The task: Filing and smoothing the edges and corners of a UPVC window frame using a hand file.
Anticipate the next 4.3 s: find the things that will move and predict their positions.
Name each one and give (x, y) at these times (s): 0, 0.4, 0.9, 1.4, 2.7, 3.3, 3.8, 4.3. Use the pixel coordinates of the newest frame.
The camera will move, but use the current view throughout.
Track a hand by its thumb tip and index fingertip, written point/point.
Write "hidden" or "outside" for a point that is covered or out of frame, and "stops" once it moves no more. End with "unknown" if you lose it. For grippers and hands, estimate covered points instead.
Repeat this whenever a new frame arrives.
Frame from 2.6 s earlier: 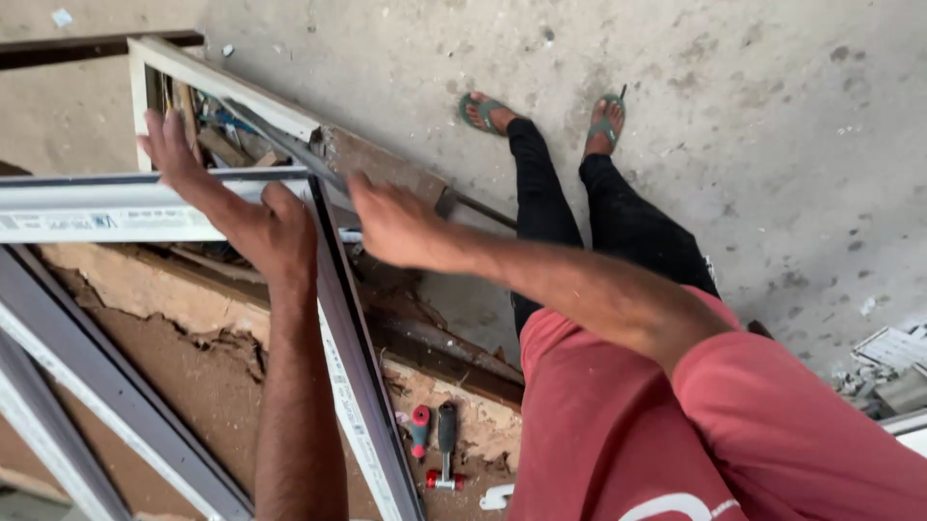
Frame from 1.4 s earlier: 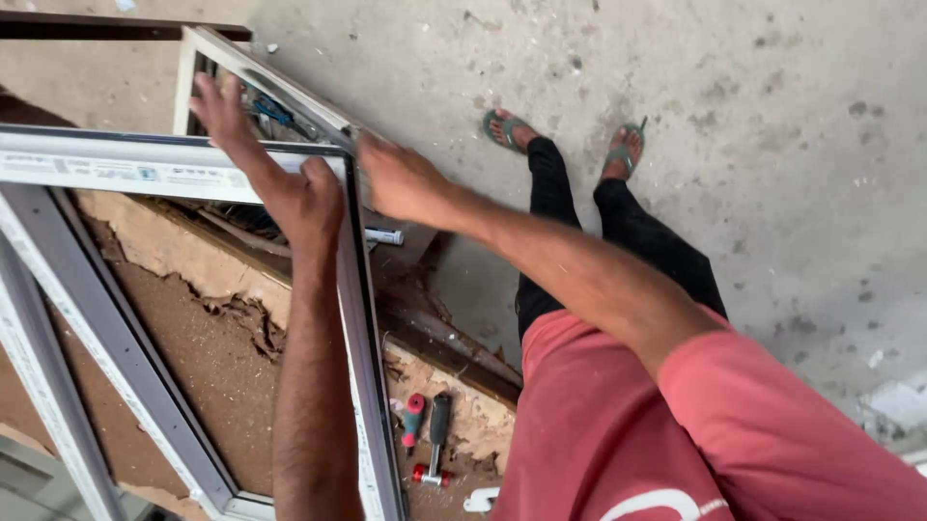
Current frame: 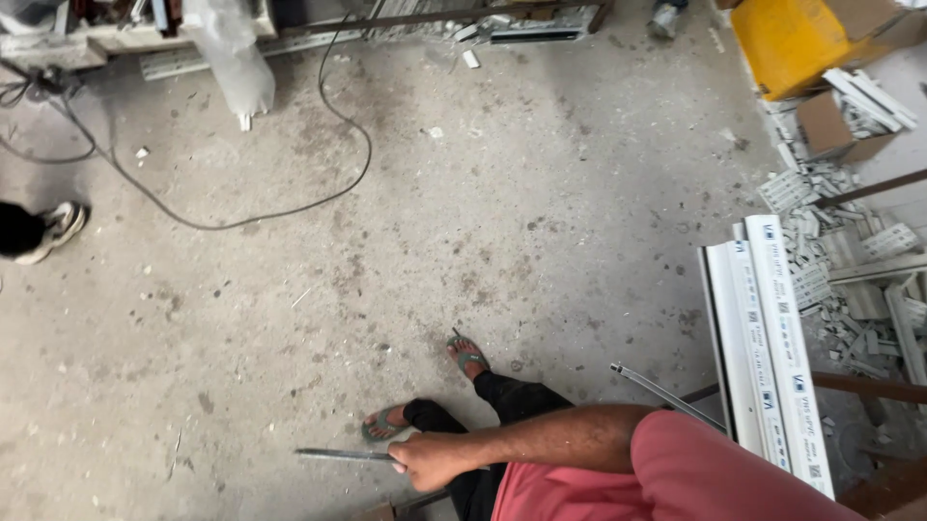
metal hand file: (362, 456) outside outside outside outside outside outside (285, 503)
right hand: (415, 463)/(404, 459) (351, 517)/(342, 514) outside outside outside outside outside outside

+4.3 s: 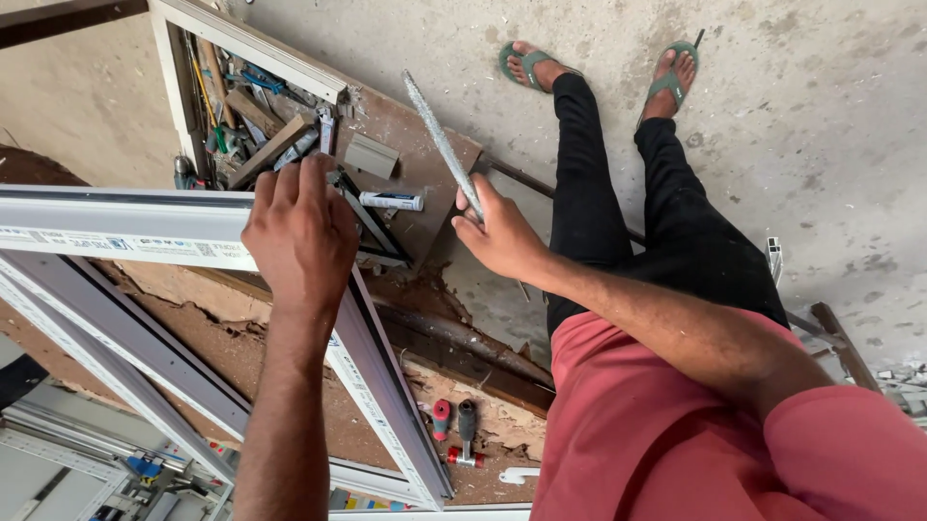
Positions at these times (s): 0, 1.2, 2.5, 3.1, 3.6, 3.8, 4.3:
metal hand file: (449, 156) (356, 228) (329, 196) (339, 206) (467, 247) (447, 202) (318, 195)
white UPVC window frame: (225, 355) (214, 351) (223, 359) (198, 374) (210, 385) stops
left hand: (313, 188)/(323, 169) (224, 199)/(209, 197) (223, 202)/(211, 192) (192, 210)/(164, 198) (313, 191)/(276, 166) (324, 184)/(318, 174) (200, 221)/(189, 216)
right hand: (456, 221)/(464, 206) (391, 299)/(378, 268) (399, 259)/(383, 233) (404, 252)/(389, 239) (500, 294)/(500, 272) (472, 265)/(471, 219) (362, 272)/(346, 225)

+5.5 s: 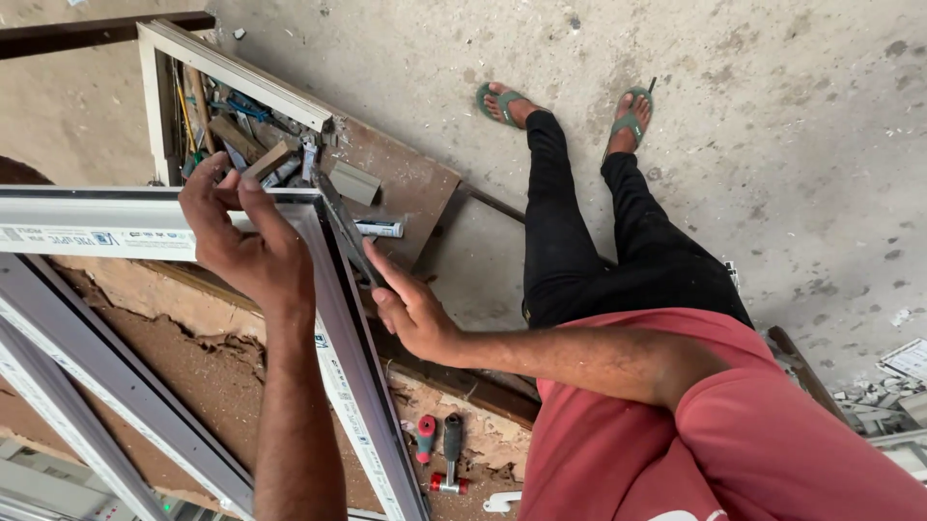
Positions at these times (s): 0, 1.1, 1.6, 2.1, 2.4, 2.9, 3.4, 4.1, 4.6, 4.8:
metal hand file: (352, 239) (377, 268) (359, 260) (314, 178) (328, 187) (284, 172) (357, 194) (290, 157) (338, 203) (306, 165)
left hand: (244, 175)/(225, 160) (235, 178)/(223, 163) (235, 177)/(224, 165) (229, 185)/(212, 168) (231, 185)/(215, 170) (231, 187)/(213, 173) (224, 177)/(209, 162) (226, 189)/(231, 174) stops
right hand: (378, 288)/(372, 237) (394, 313)/(385, 261) (380, 280)/(365, 234) (367, 217)/(335, 178) (378, 222)/(340, 190) (367, 211)/(327, 183) (419, 251)/(383, 224) (355, 221)/(331, 179) (377, 240)/(347, 196) (365, 233)/(338, 189)

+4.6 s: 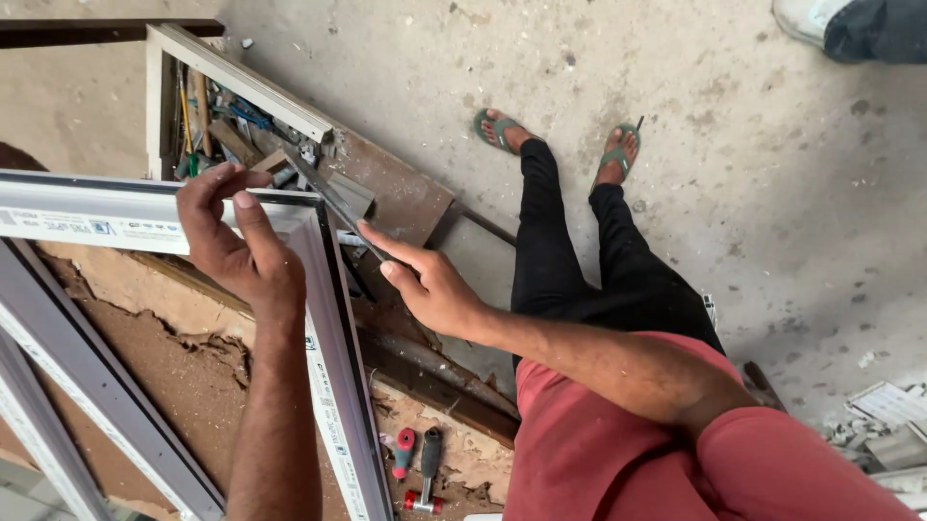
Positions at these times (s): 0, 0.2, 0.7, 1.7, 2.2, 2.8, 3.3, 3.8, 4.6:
metal hand file: (340, 210) (312, 172) (293, 168) (276, 160) (465, 250) (563, 212) (604, 166) (368, 198) (309, 180)
white UPVC window frame: (188, 359) (200, 362) (207, 374) (172, 369) (182, 370) (176, 394) (202, 380) (174, 326) (137, 292)
left hand: (237, 188)/(229, 168) (238, 194)/(225, 172) (208, 180)/(187, 152) (209, 170)/(190, 162) (311, 183)/(290, 150) (294, 150)/(303, 143) (315, 176)/(307, 179) (227, 163)/(224, 144) (212, 177)/(194, 153)
right hand: (375, 248)/(350, 204) (363, 241)/(341, 198) (344, 222)/(318, 184) (316, 219)/(298, 173) (471, 278)/(457, 244) (563, 223)/(556, 185) (601, 179)/(596, 143) (419, 245)/(389, 198) (366, 214)/(334, 172)

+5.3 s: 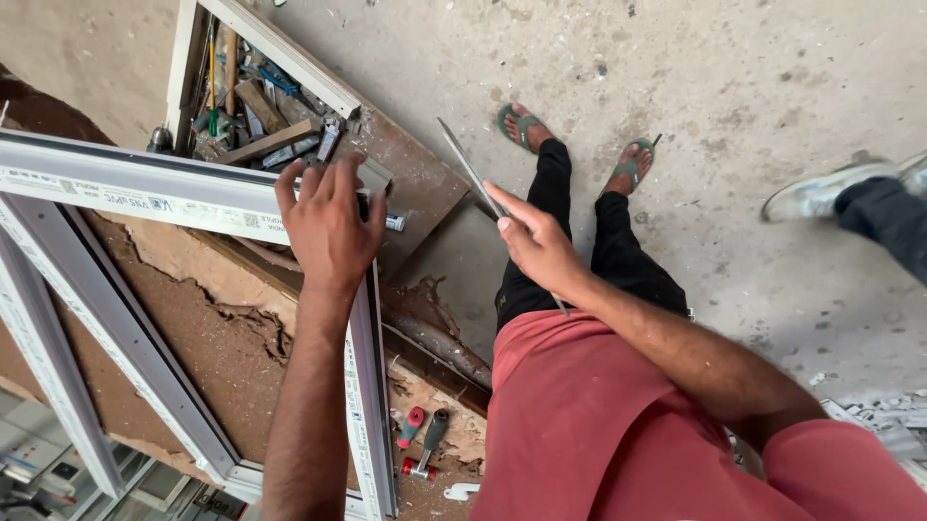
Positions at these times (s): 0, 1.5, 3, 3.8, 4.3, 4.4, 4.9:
metal hand file: (482, 190) (35, 78) (182, 283) (178, 294) (179, 296) (180, 298) (192, 294)
white UPVC window frame: (232, 333) (248, 343) (200, 392) (208, 430) (206, 448) (206, 450) (216, 442)
left hand: (380, 183)/(355, 161) (365, 120)/(367, 116) (384, 223)/(380, 227) (394, 213)/(366, 218) (369, 233)/(365, 236) (369, 234)/(367, 239) (376, 223)/(377, 230)
right hand: (500, 228)/(486, 189) (99, 94)/(86, 83) (198, 260)/(196, 269) (193, 266)/(191, 280) (194, 265)/(191, 281) (194, 262)/(192, 280) (204, 264)/(203, 272)

